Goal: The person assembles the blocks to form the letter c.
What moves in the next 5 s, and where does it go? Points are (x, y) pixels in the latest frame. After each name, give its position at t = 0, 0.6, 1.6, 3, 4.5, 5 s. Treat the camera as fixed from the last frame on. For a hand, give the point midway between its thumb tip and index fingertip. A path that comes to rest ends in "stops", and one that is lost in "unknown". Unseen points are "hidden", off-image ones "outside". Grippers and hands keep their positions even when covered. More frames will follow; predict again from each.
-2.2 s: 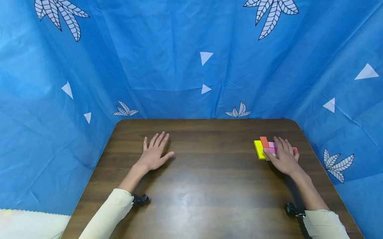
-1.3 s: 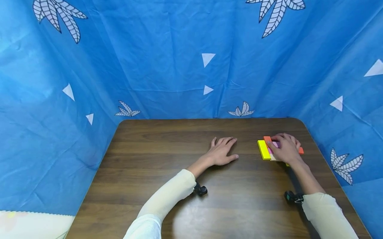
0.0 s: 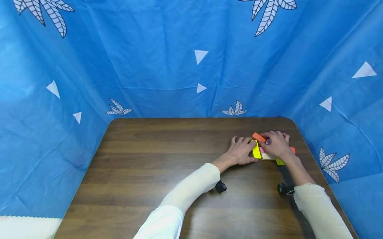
yellow block: (256, 150) (251, 150) (212, 143) (185, 146) (181, 147) (181, 147)
orange block: (259, 138) (260, 137) (244, 134) (213, 132) (191, 132) (187, 133)
left hand: (259, 153) (253, 152) (212, 145) (184, 149) stops
right hand: (262, 140) (262, 137) (246, 134) (215, 131) (192, 132) (189, 132)

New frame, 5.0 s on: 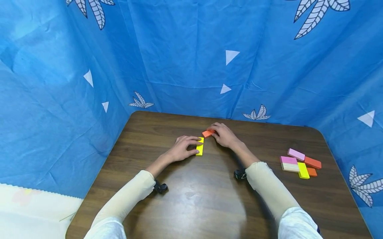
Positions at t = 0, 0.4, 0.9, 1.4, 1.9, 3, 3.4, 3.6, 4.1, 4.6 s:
right hand: (209, 132) (207, 132) (206, 132) (205, 132) (211, 131) (286, 159) (295, 166) (294, 166) (293, 164) (291, 161)

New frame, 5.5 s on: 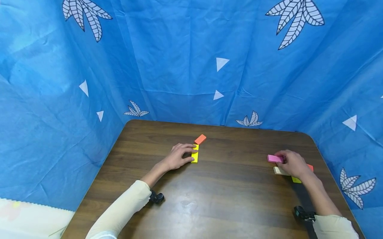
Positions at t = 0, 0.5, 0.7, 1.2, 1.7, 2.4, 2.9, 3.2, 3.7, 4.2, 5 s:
bright pink block: (275, 159) (269, 152) (266, 150) (257, 146) (245, 144) (233, 140) (228, 135) (221, 134) (216, 133) (212, 132) (209, 133)
right hand: (278, 162) (271, 154) (268, 152) (259, 147) (247, 145) (234, 140) (229, 135) (223, 134) (217, 133) (213, 132) (210, 133)

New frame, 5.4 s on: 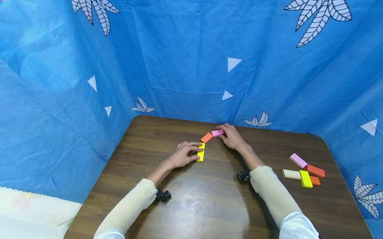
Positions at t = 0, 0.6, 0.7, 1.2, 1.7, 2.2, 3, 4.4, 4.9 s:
cream wooden block: (291, 175) (291, 175) (291, 175) (291, 175) (291, 175) (294, 173) (287, 168) (265, 152) (259, 145)
right hand: (218, 132) (240, 140) (245, 142) (267, 159) (290, 173) (295, 176) (288, 171) (265, 153) (260, 146)

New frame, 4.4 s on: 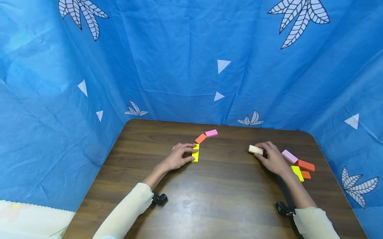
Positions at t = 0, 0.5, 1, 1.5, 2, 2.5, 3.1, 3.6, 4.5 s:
cream wooden block: (256, 150) (251, 143) (242, 138) (234, 135) (229, 133) (226, 130) stops
right hand: (257, 151) (252, 144) (243, 139) (234, 136) (229, 133) (226, 130) (223, 131) (226, 130) (284, 152)

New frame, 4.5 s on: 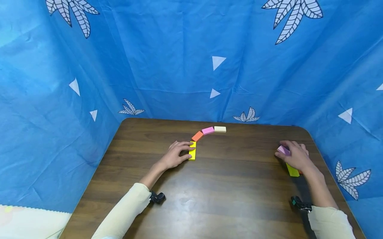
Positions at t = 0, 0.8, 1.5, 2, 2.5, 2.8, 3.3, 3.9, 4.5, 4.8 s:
pale pink block: (284, 151) (284, 152) (267, 153) (258, 155) (249, 156) (243, 157) (235, 159) (223, 162) (210, 164) (204, 165)
right hand: (280, 148) (285, 152) (268, 153) (258, 155) (248, 157) (243, 159) (235, 160) (221, 163) (209, 165) (203, 166)

